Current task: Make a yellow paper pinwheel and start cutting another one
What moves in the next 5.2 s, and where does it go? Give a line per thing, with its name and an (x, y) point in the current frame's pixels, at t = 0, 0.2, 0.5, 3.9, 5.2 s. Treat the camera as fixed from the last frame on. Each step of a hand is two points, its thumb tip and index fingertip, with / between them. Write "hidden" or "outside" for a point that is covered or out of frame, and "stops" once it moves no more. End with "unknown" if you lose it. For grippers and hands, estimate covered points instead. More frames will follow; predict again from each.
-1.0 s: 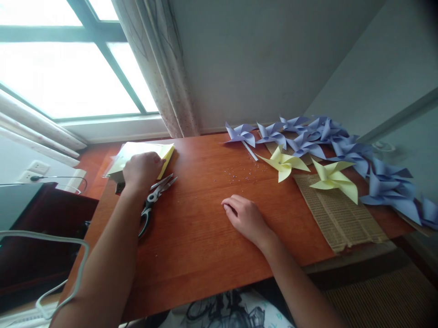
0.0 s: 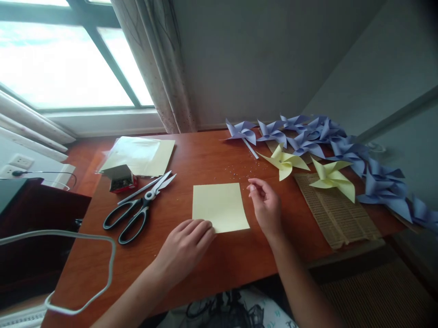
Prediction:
yellow square paper sheet: (220, 207) (215, 216) (210, 214) (164, 265) (243, 179)
left hand: (211, 235)/(214, 235) (196, 244)/(204, 240) (189, 242)/(196, 239) (125, 294)/(136, 277) (229, 185)/(233, 190)
right hand: (252, 187)/(248, 182) (249, 188)/(246, 183) (251, 187)/(247, 183) (234, 236)/(223, 231) (253, 229)/(244, 226)

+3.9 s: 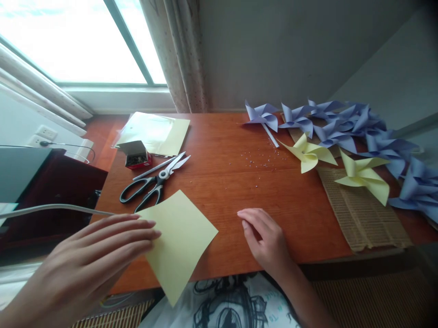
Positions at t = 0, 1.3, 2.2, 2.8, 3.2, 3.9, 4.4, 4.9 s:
yellow square paper sheet: (177, 242) (262, 166) (255, 174) (259, 192) (263, 179) (230, 203) (231, 205) (231, 209)
left hand: (139, 263)/(150, 250) (246, 170)/(249, 177) (249, 187)/(256, 187) (254, 212)/(259, 212) (266, 199)/(267, 205) (212, 226)/(221, 226) (211, 231)/(219, 230) (218, 235)/(224, 215)
right hand: (247, 223)/(237, 217) (269, 219)/(260, 215) (269, 237)/(260, 234) (287, 241)/(280, 237) (286, 251)/(278, 247) (263, 236)/(255, 215) (254, 227)/(248, 229) (248, 213)/(243, 205)

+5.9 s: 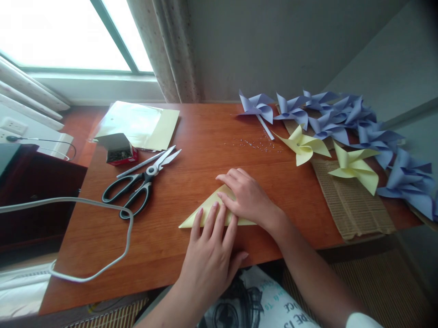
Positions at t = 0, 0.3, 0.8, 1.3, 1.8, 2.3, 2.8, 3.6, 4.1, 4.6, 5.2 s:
yellow square paper sheet: (220, 207) (221, 208) (228, 218) (224, 220) (225, 219) (225, 221) (224, 219) (227, 205) stops
left hand: (246, 249)/(236, 214) (247, 248)/(240, 213) (222, 205)/(221, 202) (220, 201)/(219, 205) (221, 199)/(219, 206) (222, 200)/(220, 205) (221, 200)/(220, 205) (240, 226)/(238, 210) (246, 243)/(238, 211) (248, 246)/(239, 212) (251, 249)/(239, 211)
right hand: (221, 192)/(216, 181) (228, 193)/(221, 180) (227, 203)/(225, 199) (225, 198)/(226, 201) (226, 197)/(226, 201) (227, 197)/(226, 201) (227, 197)/(226, 200) (229, 186)/(228, 192) (230, 183)/(227, 187) stops

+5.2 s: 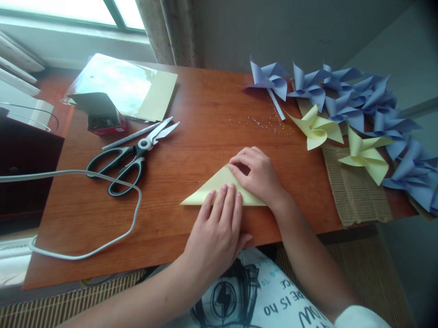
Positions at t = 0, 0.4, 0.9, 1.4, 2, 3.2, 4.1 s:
left hand: (251, 232)/(240, 194) (250, 232)/(240, 195) (255, 241)/(239, 196) (256, 255)/(244, 198) unknown
right hand: (231, 165)/(230, 168) (230, 165)/(229, 165) (230, 164)/(228, 167) (235, 177)/(229, 171) (249, 201)/(245, 180) (243, 205)/(243, 176) (260, 197)/(258, 179)

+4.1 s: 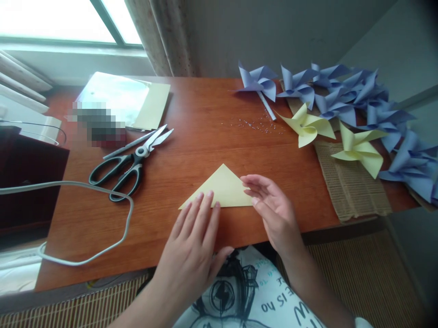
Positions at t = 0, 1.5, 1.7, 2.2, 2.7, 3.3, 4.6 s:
yellow square paper sheet: (222, 190) (222, 197) (227, 198) (234, 202) (234, 198) (220, 193) (221, 190)
left hand: (228, 245)/(220, 205) (236, 232)/(234, 199) (228, 212)/(232, 183) (224, 203)/(238, 201) (211, 210)/(220, 222) (183, 203)/(194, 200) (186, 204)/(190, 202)
right hand: (251, 196)/(248, 179) (236, 194)/(232, 178) (242, 192)/(238, 178) (252, 193)/(245, 189) (252, 185)/(251, 168) (261, 188)/(245, 182) (247, 203)/(237, 198)

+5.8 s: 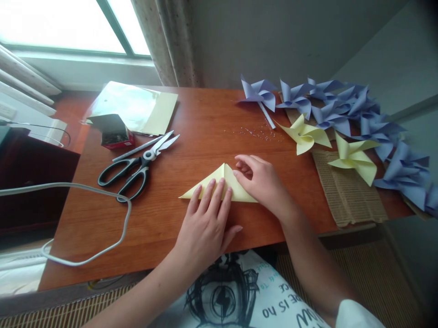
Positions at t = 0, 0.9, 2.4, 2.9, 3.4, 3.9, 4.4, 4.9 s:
yellow square paper sheet: (222, 185) (227, 193) (227, 208) (227, 207) (227, 207) (227, 189) (223, 180) (222, 181)
left hand: (240, 224)/(232, 190) (233, 209)/(229, 189) (225, 194)/(224, 192) (225, 194)/(223, 192) (223, 190)/(221, 195) (225, 197)/(229, 179) (243, 214)/(232, 184) (248, 225)/(231, 185)
right hand: (237, 171)/(233, 162) (226, 175)/(228, 181) (228, 183)/(227, 188) (228, 182)/(226, 188) (229, 184)/(227, 189) (225, 165)/(222, 170) (226, 158)/(223, 161) (226, 159)/(225, 162)

